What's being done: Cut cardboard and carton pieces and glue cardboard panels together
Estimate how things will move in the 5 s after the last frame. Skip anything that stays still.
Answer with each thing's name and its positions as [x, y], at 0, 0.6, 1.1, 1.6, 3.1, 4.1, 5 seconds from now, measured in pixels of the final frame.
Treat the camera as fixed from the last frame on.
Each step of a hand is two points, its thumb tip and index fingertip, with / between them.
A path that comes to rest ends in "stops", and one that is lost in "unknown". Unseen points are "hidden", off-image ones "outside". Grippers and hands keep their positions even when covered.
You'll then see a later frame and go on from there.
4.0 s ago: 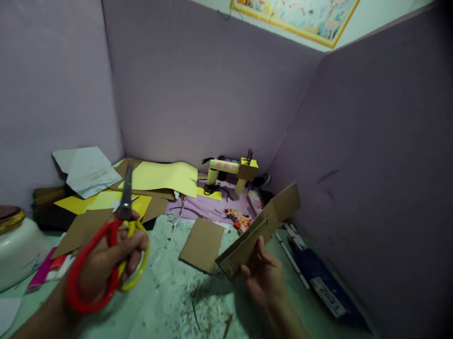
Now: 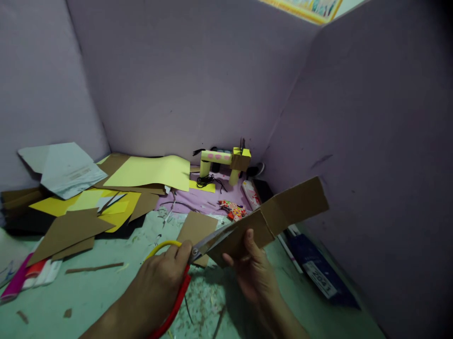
red and yellow scissors: [193, 254] [193, 253] [194, 252] [200, 251] [202, 248] [136, 210] [106, 222]
long creased cardboard strip: [273, 217] [274, 219] [272, 219] [269, 221] [265, 221] [238, 214] [203, 221]
rectangular cardboard panel: [241, 237] [240, 239] [238, 241] [234, 244] [233, 244] [217, 251] [199, 272]
left hand: [170, 267]/[192, 254] [173, 258]/[196, 233] [182, 258]/[197, 230] [201, 255]/[201, 232] [207, 257]/[203, 238] [146, 213]/[140, 211] [206, 249]/[199, 241]
right hand: [246, 228]/[242, 223] [243, 230]/[239, 227] [240, 232]/[232, 230] [235, 235]/[227, 233] [229, 237]/[221, 237] [219, 235]/[218, 233] [214, 248]/[196, 256]

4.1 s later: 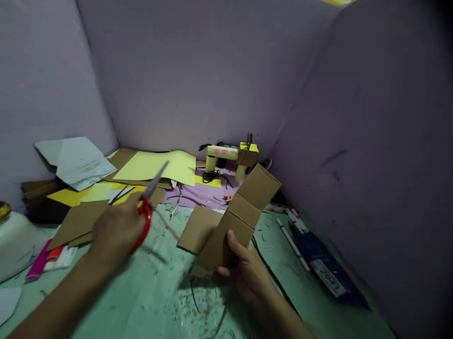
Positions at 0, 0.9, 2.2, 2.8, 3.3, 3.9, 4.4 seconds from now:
red and yellow scissors: [144, 202] [116, 214] stops
long creased cardboard strip: [244, 209] [210, 214] [210, 219] [210, 219] [210, 217] [186, 210] [156, 209]
rectangular cardboard panel: [223, 245] [205, 263] [205, 264] [204, 265] [201, 266] [175, 264] [146, 264]
left hand: [154, 205]/[148, 203] [213, 242]/[206, 234] [206, 229]/[209, 231] [207, 230]/[209, 234] [209, 229]/[210, 234] [185, 225]/[186, 227] [161, 222]/[161, 219]
right hand: [226, 229]/[224, 227] [220, 241]/[203, 249] [211, 243]/[203, 244] [210, 249]/[203, 245] [209, 254]/[201, 246] [224, 245]/[212, 256] [197, 247]/[215, 226]

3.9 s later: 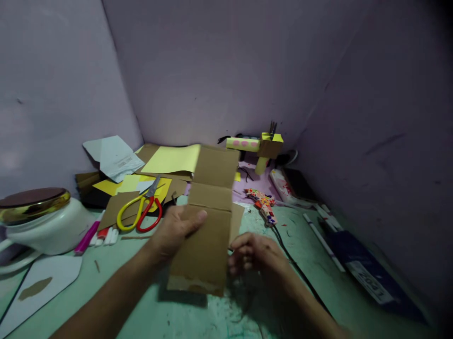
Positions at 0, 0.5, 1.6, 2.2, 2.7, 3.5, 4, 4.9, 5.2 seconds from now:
long creased cardboard strip: [210, 200] [180, 198] [219, 236] [223, 236] [224, 238] [222, 236] stops
rectangular cardboard panel: [202, 250] [175, 247] [213, 278] [222, 262] [220, 273] [219, 268] [214, 271] [215, 274] [213, 275]
small cardboard panel: [236, 219] [222, 221] [228, 208] [228, 210] [230, 210] [227, 210] stops
left hand: [210, 214]/[209, 216] [186, 211]/[185, 208] [225, 239]/[229, 241] [227, 240]/[233, 243] [227, 243]/[231, 244] [227, 239]/[227, 246] [218, 228]/[216, 241] stops
right hand: [249, 236]/[236, 246] [219, 237]/[236, 217] [238, 211]/[244, 219] [236, 212]/[234, 207] [237, 217]/[235, 205] [231, 244]/[230, 210] [230, 246]/[228, 213] [234, 253]/[222, 232] [226, 245]/[220, 232]

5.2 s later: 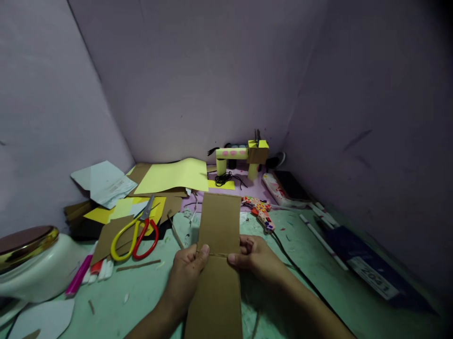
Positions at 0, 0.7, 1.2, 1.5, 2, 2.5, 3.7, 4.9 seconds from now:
long creased cardboard strip: [218, 252] [219, 249] [222, 243] [222, 244] [221, 251] [222, 248] stops
small cardboard panel: [220, 224] [224, 221] [273, 182] [268, 187] [225, 224] [224, 219] stops
left hand: [215, 244]/[215, 259] [220, 262]/[223, 262] [220, 261]/[221, 262] [219, 264]/[220, 263] [220, 260]/[220, 263] [221, 260]/[221, 261] [221, 257]/[220, 259] [218, 256]/[219, 256]
right hand: [225, 262]/[219, 248] [229, 250]/[225, 244] [277, 205]/[277, 194] [283, 167]/[283, 167] [212, 201]/[212, 198] [242, 222]/[240, 223] [239, 240]/[245, 247] [237, 241]/[244, 244]

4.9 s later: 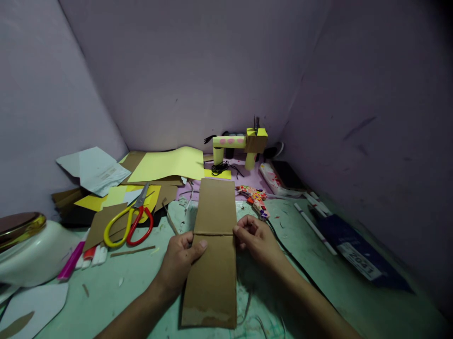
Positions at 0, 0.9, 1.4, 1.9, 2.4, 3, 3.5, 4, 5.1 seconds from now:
long creased cardboard strip: [214, 234] [212, 240] [211, 239] [211, 239] [211, 240] [215, 240] [212, 241] [214, 238] [206, 249]
rectangular cardboard panel: [211, 280] [214, 290] [214, 289] [215, 291] [215, 292] [215, 290] [218, 290] [217, 286] [196, 288]
small cardboard panel: [216, 206] [211, 212] [211, 210] [211, 211] [211, 212] [215, 210] [216, 211] [216, 209] [222, 214]
left hand: [212, 242]/[213, 242] [210, 232]/[207, 226] [209, 229]/[205, 228] [200, 221]/[190, 227] [201, 223]/[191, 231] [203, 228]/[196, 228] [202, 223]/[193, 223] [218, 252]/[211, 234] [202, 246]/[201, 226]
right hand: [231, 228]/[238, 231] [214, 249]/[211, 243] [213, 247]/[209, 241] [214, 247]/[209, 241] [213, 249]/[209, 242] [214, 248]/[211, 241] [218, 236]/[218, 240] [219, 235]/[214, 238] [221, 192]/[223, 195]

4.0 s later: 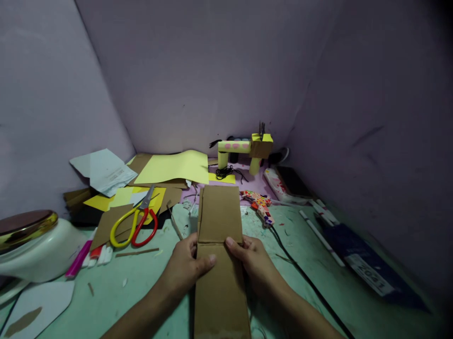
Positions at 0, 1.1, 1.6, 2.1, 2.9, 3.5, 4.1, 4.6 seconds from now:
long creased cardboard strip: [219, 243] [210, 253] [191, 212] [177, 214] stops
rectangular cardboard panel: [221, 292] [199, 293] [165, 247] [172, 274] [182, 295] [185, 273] [196, 247] [219, 256]
small cardboard panel: [221, 214] [227, 219] [258, 229] [246, 250] [234, 251] [240, 254] stops
floral patterned glue gun: [258, 203] [258, 203] [258, 203] [258, 203] [258, 203] [258, 201] [278, 185] [256, 210]
left hand: [223, 257]/[215, 239] [206, 250]/[205, 230] [176, 216]/[181, 206] [189, 223]/[186, 232] [197, 247]/[207, 238] [192, 229]/[189, 220] [181, 235]/[172, 215] [202, 257]/[217, 254]
right hand: [223, 240]/[218, 243] [226, 197]/[228, 200] [260, 200]/[262, 207] [237, 222]/[246, 234] [245, 229]/[237, 221] [261, 209]/[274, 217] [261, 220]/[252, 211] [238, 244]/[233, 238]

